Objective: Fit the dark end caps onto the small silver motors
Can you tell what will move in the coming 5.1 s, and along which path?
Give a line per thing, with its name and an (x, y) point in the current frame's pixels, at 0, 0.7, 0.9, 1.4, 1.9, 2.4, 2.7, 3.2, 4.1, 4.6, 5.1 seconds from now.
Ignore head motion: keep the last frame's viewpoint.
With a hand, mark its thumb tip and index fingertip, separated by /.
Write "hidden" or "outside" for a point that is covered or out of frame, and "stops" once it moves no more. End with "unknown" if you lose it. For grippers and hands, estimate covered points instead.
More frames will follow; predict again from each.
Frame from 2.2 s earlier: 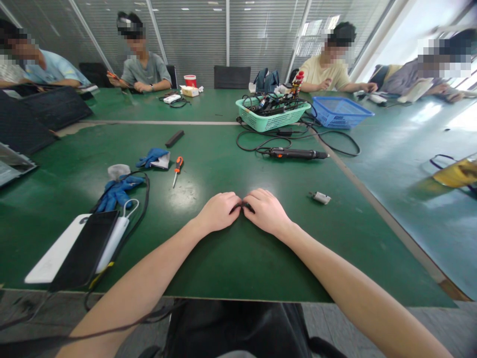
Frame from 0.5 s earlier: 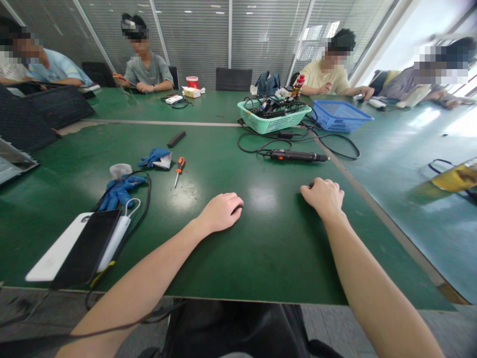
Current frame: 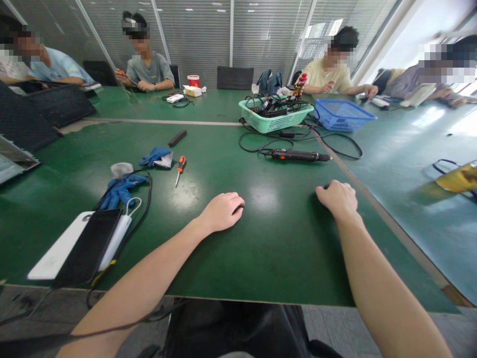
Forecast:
right hand: (320, 188)/(327, 189) (251, 208)/(252, 199) (259, 213)/(254, 196) (251, 212)/(247, 196) (258, 212)/(254, 199) (256, 212)/(251, 198) (256, 213)/(251, 197) (255, 213)/(249, 203) (254, 211)/(250, 199) (253, 212)/(249, 203) (251, 211)/(247, 206)

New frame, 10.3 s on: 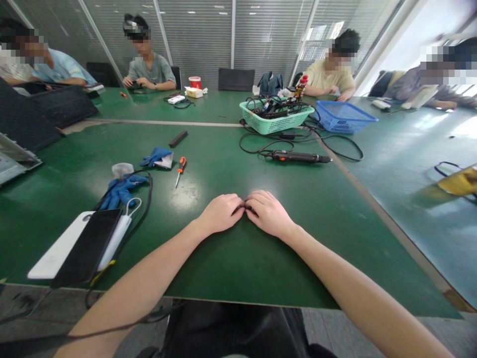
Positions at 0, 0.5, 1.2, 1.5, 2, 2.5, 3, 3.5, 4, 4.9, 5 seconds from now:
small silver motor: hidden (267, 205) (270, 205) (269, 206) (270, 203) (272, 200) (267, 202) (260, 202) (255, 199) (247, 195) (247, 195)
small silver motor: hidden hidden hidden hidden hidden (266, 195) (264, 194) (266, 194) (267, 194) (271, 206) (271, 206)
dark end cap: (240, 208) (240, 208) (240, 208) (239, 209) (239, 209) (239, 208) hidden hidden hidden (235, 199) (234, 198)
left hand: (243, 210)/(242, 211) (243, 209)/(242, 211) (243, 209)/(242, 210) (243, 209)/(242, 211) (243, 210)/(242, 211) (242, 210)/(242, 210) (243, 210)/(242, 211) (246, 213)/(258, 204) (245, 209)/(252, 203) (238, 204)/(239, 195) (238, 203)/(237, 195)
right hand: (248, 209)/(245, 209) (263, 205)/(261, 206) (266, 205)/(264, 206) (266, 205)/(263, 206) (267, 204)/(262, 204) (268, 201)/(262, 194) (269, 206)/(262, 190) (260, 203)/(251, 195) (267, 195)/(265, 192) (271, 211)/(266, 204) (270, 211)/(265, 205)

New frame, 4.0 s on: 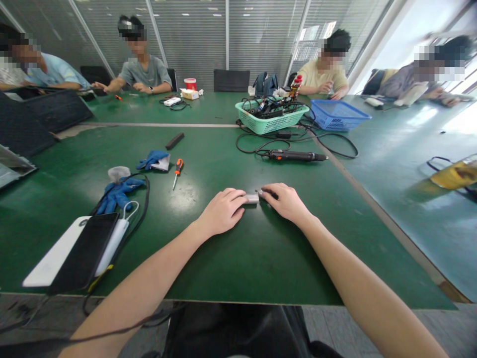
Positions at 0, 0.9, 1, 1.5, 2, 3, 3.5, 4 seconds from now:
small silver motor: (251, 199) (243, 195) (243, 195) (247, 193) (247, 196) (243, 185) stops
small silver motor: (265, 194) (269, 205) (269, 205) (260, 209) (259, 210) stops
dark end cap: hidden (232, 200) (232, 199) (234, 195) (238, 209) stops
left hand: (243, 210)/(250, 203) (236, 204)/(237, 195) (235, 203)/(235, 196) (238, 200)/(237, 192) (242, 211)/(242, 209) (243, 214)/(243, 212) stops
right hand: (265, 194)/(262, 192) (268, 210)/(263, 204) (268, 210)/(262, 204) (260, 213)/(252, 207) (256, 215)/(252, 209) (250, 217)/(247, 210) stops

